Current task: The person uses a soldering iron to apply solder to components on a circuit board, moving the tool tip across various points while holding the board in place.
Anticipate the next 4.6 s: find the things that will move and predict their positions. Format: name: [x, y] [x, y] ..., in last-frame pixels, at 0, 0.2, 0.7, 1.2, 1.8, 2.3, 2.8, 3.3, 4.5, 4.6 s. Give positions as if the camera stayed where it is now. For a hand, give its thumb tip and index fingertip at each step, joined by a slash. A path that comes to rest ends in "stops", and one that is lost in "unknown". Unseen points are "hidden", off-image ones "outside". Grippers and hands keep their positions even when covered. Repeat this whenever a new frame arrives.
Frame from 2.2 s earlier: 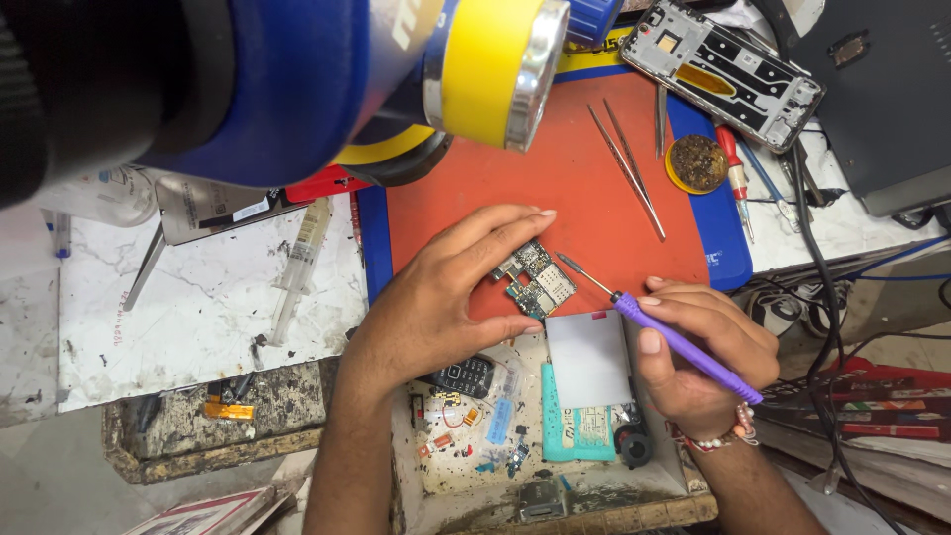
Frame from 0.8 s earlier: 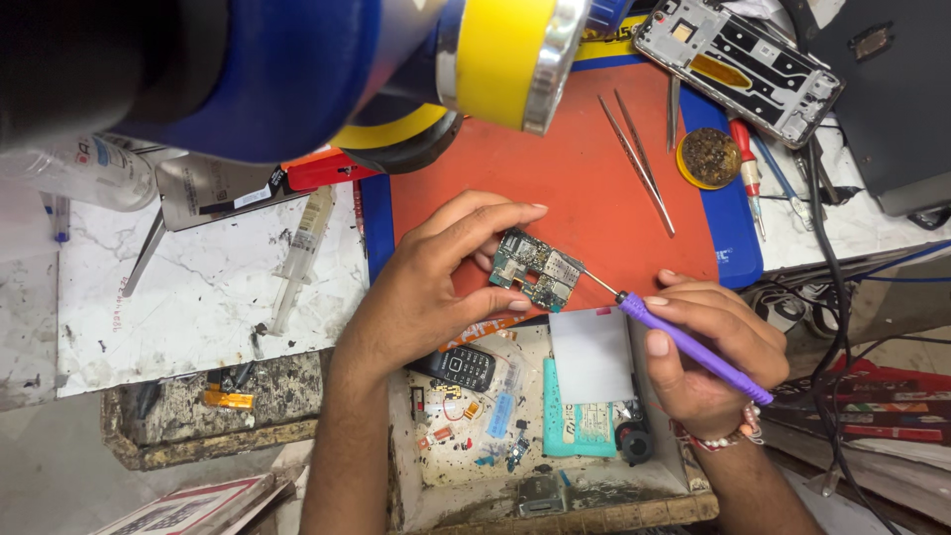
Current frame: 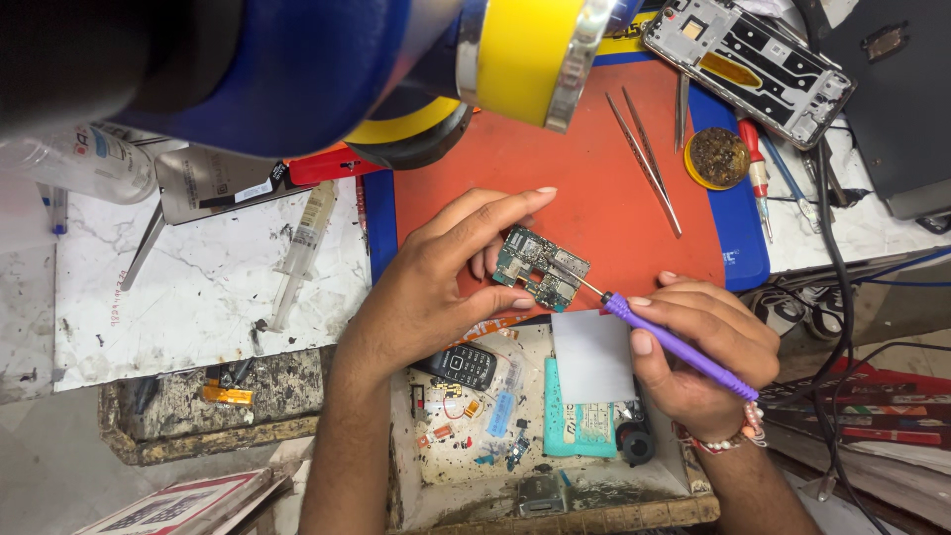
left hand: [536, 318]/[549, 191] [536, 318]/[549, 194] [535, 319]/[549, 196] [535, 319]/[549, 198] [532, 318]/[549, 199] [530, 314]/[550, 199] [529, 313]/[549, 200] [530, 313]/[550, 201] [515, 290]/[543, 198] [515, 289]/[544, 199]

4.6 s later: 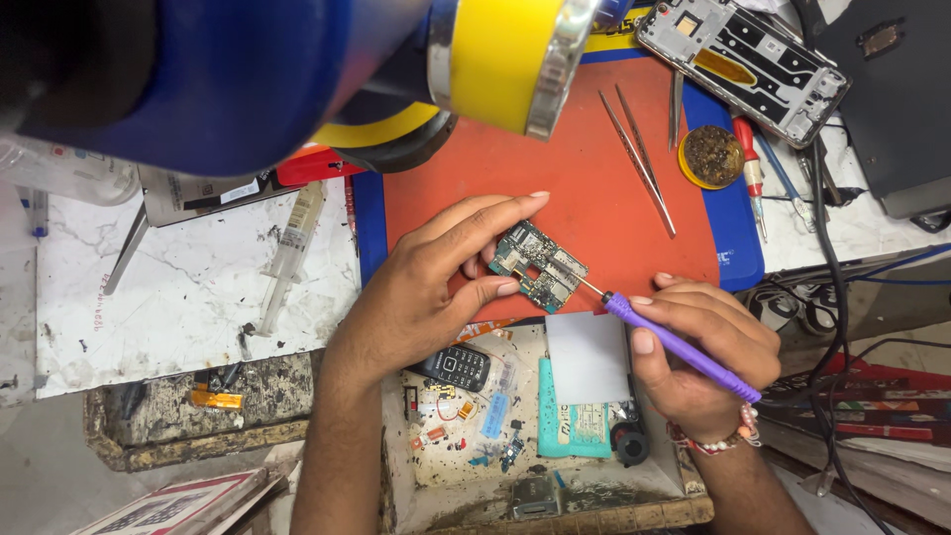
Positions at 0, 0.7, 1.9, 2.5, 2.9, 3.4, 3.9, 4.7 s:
left hand: [511, 289]/[540, 197] [510, 290]/[539, 199] [509, 284]/[541, 203] [509, 284]/[541, 206] [507, 282]/[538, 197] [507, 284]/[539, 198] [506, 285]/[540, 201] [546, 339]/[546, 187]

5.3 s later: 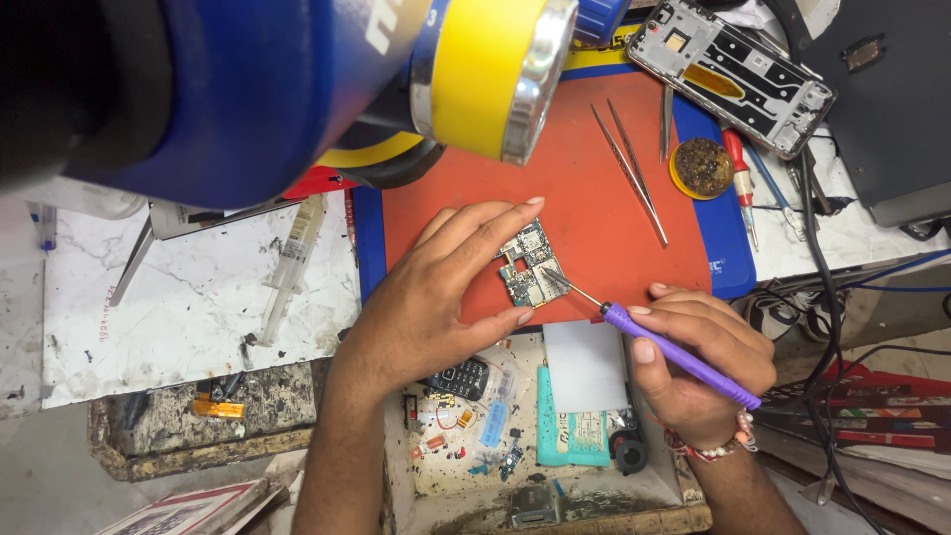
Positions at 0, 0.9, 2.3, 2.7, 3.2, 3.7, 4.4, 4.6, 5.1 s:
left hand: [526, 323]/[537, 198] [513, 320]/[533, 192] [513, 323]/[546, 206] [513, 324]/[547, 208] [513, 323]/[551, 213] stops

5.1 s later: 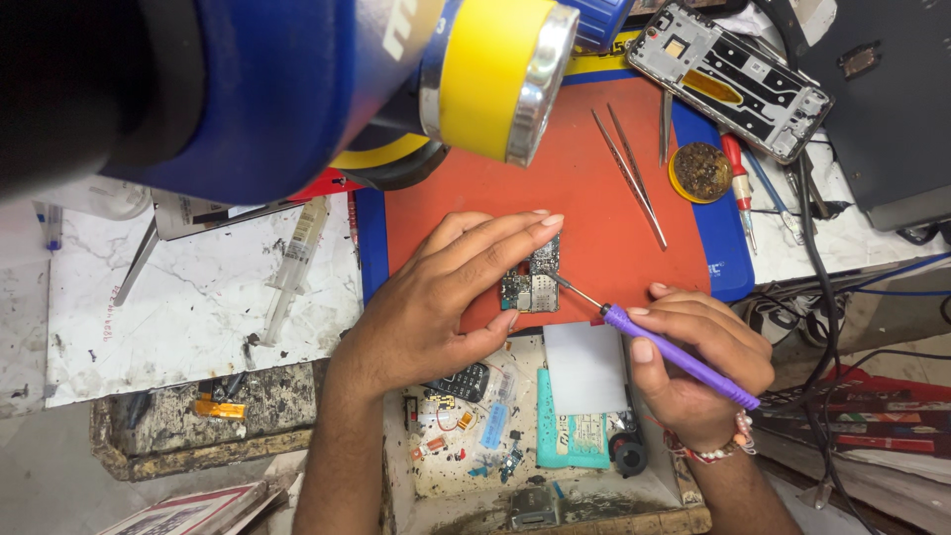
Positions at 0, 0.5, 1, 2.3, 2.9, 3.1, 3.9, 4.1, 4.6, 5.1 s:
small green phone circuit board: [530, 270] [530, 270] [531, 270] [529, 272] [537, 275] [535, 276] [533, 288] stops
purple-handled tool with metal tip: [652, 339] [653, 339] [652, 339] [653, 339] [683, 334] [686, 328] [685, 342] [684, 342] [667, 346] [668, 348]
left hand: [514, 324]/[554, 220] [513, 324]/[553, 219] [513, 324]/[552, 220] [510, 324]/[559, 225] [544, 339]/[551, 205] [542, 331]/[539, 201] [534, 351]/[546, 215] [528, 351]/[551, 220] [525, 352]/[559, 228] [524, 353]/[559, 231]
right hand: [635, 329]/[642, 309] [636, 330]/[642, 310] [637, 328]/[641, 308] [636, 332]/[640, 310] [688, 332]/[684, 304] [678, 324]/[678, 307] [649, 327]/[664, 311] [648, 329]/[661, 310] [641, 336]/[650, 316] [641, 338]/[650, 318]

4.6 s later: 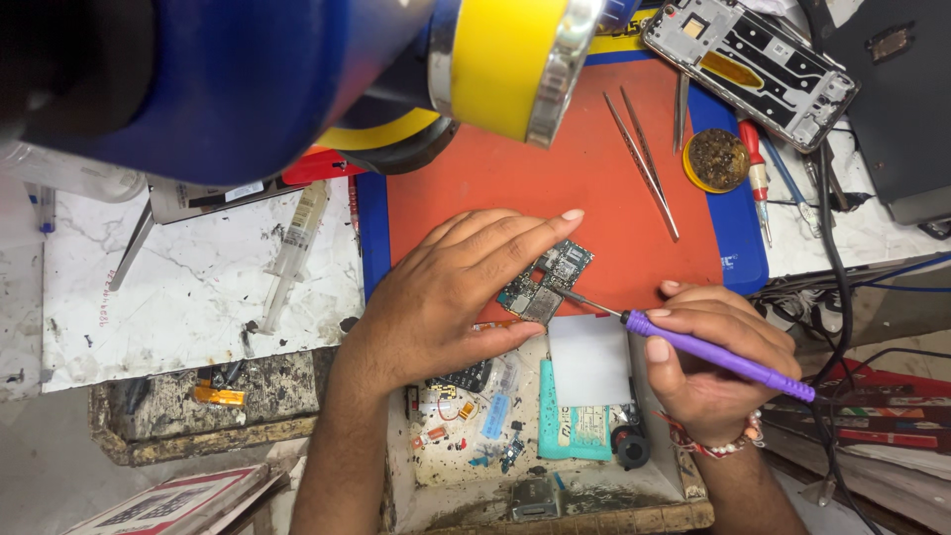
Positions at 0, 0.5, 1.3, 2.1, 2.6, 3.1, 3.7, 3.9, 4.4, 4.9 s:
small green phone circuit board: [544, 279] [545, 281] [543, 282] [545, 282] [543, 281] [543, 281] [552, 260] [552, 266] [565, 264] [589, 252]
purple-handled tool with metal tip: [682, 340] [683, 342] [682, 341] [685, 339] [686, 338] [682, 340] [708, 313] [722, 296] [701, 305] [714, 302]
left hand: [534, 344]/[574, 215] [533, 344]/[574, 218] [535, 342]/[575, 222] [535, 343]/[575, 219] [536, 345]/[574, 219] [536, 345]/[575, 220] [560, 324]/[576, 163] [573, 325]/[586, 165] [593, 320]/[586, 180] [615, 302]/[607, 169]
right hand: [655, 330]/[665, 309] [655, 332]/[664, 310] [654, 329]/[665, 310] [655, 330]/[665, 309] [655, 329]/[665, 308] [654, 327]/[662, 307] [680, 312]/[687, 289] [699, 299]/[699, 273] [667, 298]/[675, 274] [683, 294]/[687, 274]

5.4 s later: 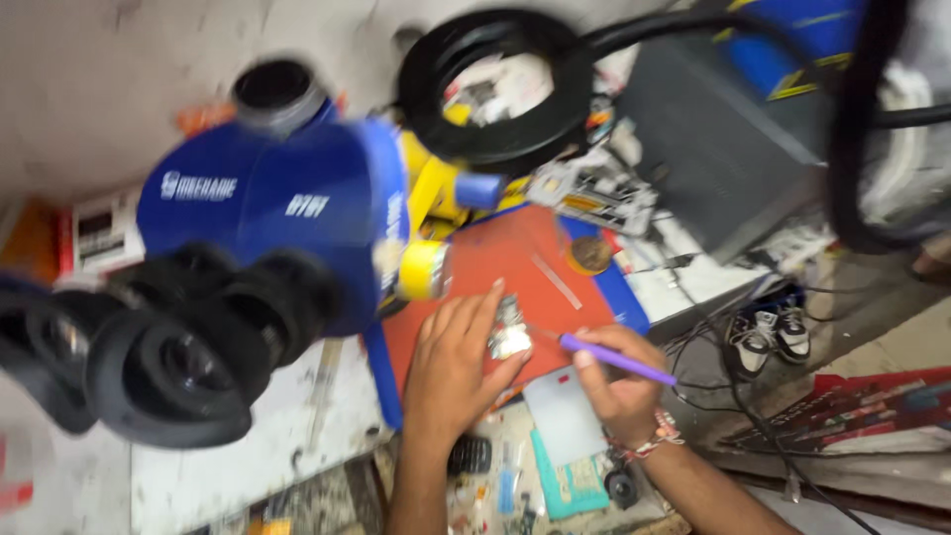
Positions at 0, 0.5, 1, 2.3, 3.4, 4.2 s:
small green phone circuit board: [508, 327] [498, 332] [500, 333] [497, 337] [490, 346] [490, 344]
purple-handled tool with metal tip: [603, 355] [600, 368] [599, 368] [607, 368] [595, 374] [594, 373]
left hand: [527, 356]/[498, 280] [509, 366]/[489, 282] [495, 368]/[492, 327] [496, 373]/[492, 308] [492, 380]/[486, 301] [490, 380]/[486, 301]
right hand: [582, 351]/[584, 337] [588, 364]/[592, 347] [584, 363]/[587, 348] [588, 363]/[591, 347] [578, 371]/[582, 358] [578, 371]/[582, 355]

